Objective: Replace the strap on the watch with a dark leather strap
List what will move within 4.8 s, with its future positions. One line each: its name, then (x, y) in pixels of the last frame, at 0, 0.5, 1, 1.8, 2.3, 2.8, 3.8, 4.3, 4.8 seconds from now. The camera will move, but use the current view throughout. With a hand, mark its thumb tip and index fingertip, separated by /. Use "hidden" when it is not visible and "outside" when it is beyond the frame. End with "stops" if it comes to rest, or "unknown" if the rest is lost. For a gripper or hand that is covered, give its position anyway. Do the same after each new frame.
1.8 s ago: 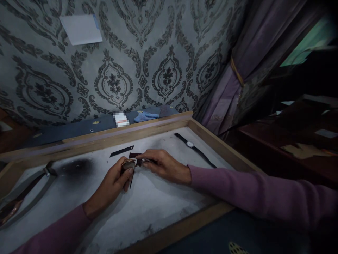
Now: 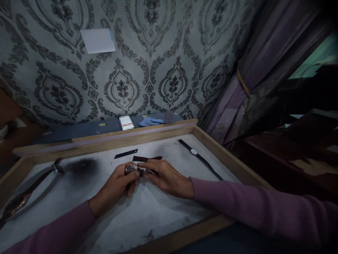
small thin metal tool: (147, 170) (152, 160) (147, 170) (143, 170) stops
right hand: (145, 175)/(134, 167) (152, 160)/(142, 148) (147, 170)/(146, 173) (146, 174)/(137, 175) (146, 173)/(138, 172) (146, 174)/(139, 173) (146, 174)/(139, 172) (145, 174)/(137, 174) (145, 175)/(137, 175)

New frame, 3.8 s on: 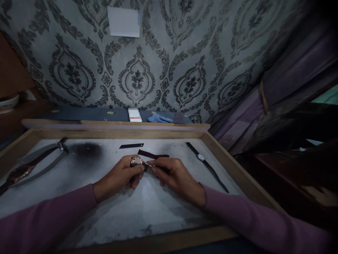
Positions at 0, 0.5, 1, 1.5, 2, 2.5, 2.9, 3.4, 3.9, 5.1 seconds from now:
small thin metal tool: (150, 165) (150, 166) (149, 166) (149, 167) (149, 167) (151, 167) (153, 167) (155, 166) stops
right hand: (153, 169)/(144, 166) (152, 169)/(143, 167) (152, 170)/(142, 168) (151, 170)/(143, 170) (151, 170)/(144, 175) (154, 173)/(144, 170) (157, 166)/(146, 162) (149, 169)/(151, 169) (149, 170)/(149, 176) (149, 170)/(150, 175)

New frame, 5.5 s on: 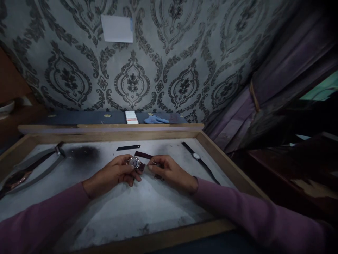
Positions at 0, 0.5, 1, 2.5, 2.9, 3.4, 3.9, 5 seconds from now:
metal-cased wristwatch: (135, 163) (133, 160) (137, 160) (137, 179) stops
dark brown leather strap: (146, 156) (146, 156) (146, 156) (144, 160) (145, 162) (147, 168) (147, 169) (150, 164)
left hand: (141, 166)/(139, 166) (140, 163)/(136, 165) (139, 162)/(136, 167) (140, 177)/(134, 183) (135, 175)/(133, 180) (135, 172)/(134, 175) (138, 170)/(138, 174) (144, 165)/(140, 166)
right hand: (146, 167)/(150, 172) (146, 169)/(151, 172) (146, 165)/(149, 174) (151, 159)/(149, 158) (151, 161)/(153, 161) (153, 165)/(153, 163) stops

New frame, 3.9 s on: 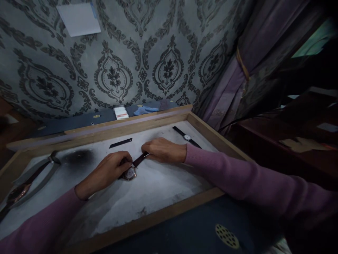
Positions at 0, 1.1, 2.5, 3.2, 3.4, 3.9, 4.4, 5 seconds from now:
dark brown leather strap: (140, 159) (142, 155) (151, 163) (154, 163) (154, 163) (153, 162) (153, 161) (152, 159)
left hand: (131, 163)/(132, 166) (135, 157)/(133, 159) (133, 149)/(131, 150) (136, 155)/(129, 163) (136, 154)/(129, 163) (136, 152)/(129, 161) (135, 152)/(130, 161) (130, 155)/(129, 157)
right hand: (147, 157)/(146, 155) (147, 156)/(145, 154) (134, 157)/(134, 152) (135, 156)/(130, 153) (135, 157)/(130, 154) (134, 156)/(129, 146) (135, 154)/(129, 149) (135, 152)/(130, 146)

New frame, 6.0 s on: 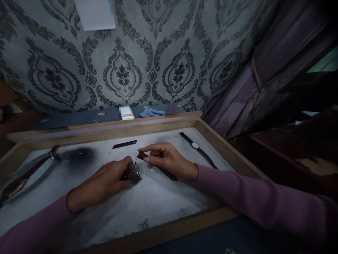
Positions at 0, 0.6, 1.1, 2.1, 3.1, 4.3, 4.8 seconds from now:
metal-cased wristwatch: (134, 177) (136, 166) (133, 166) (134, 167) (136, 169) (133, 174) (134, 175)
small thin metal tool: hidden (162, 160) (159, 164) (152, 164) (151, 164) (156, 168) (156, 168)
left hand: (132, 181)/(130, 177) (137, 170)/(135, 174) (137, 171)/(130, 179) (134, 173)/(132, 179) (133, 174)/(133, 179) (137, 166)/(129, 179) (139, 170)/(134, 177)
right hand: (144, 160)/(137, 151) (151, 164)/(141, 156) (151, 167)/(139, 161) (150, 169)/(139, 162) (150, 169)/(139, 163) (148, 173)/(136, 168) (148, 173)/(136, 170)

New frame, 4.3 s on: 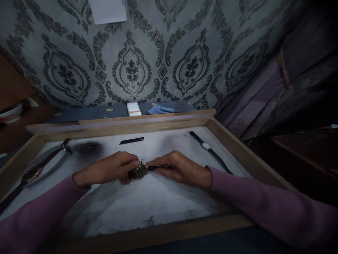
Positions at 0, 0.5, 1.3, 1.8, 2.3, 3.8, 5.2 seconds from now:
dark brown leather strap: (160, 168) (159, 167) (160, 168) (160, 169) (160, 171) (160, 168) (166, 173)
small thin metal tool: (163, 167) (163, 166) (164, 167) (164, 168) hidden (163, 168) (160, 159)
left hand: (144, 163)/(135, 175) (146, 167)/(140, 174) (145, 171)/(139, 176) (146, 171)/(138, 176) (145, 174)/(139, 177) (144, 181)/(145, 180) (149, 174)/(145, 180)
right hand: (155, 171)/(143, 165) (155, 171)/(143, 167) (156, 172)/(144, 167) (156, 173)/(143, 167) (155, 174)/(142, 169) (155, 173)/(153, 173) (163, 162)/(154, 160)

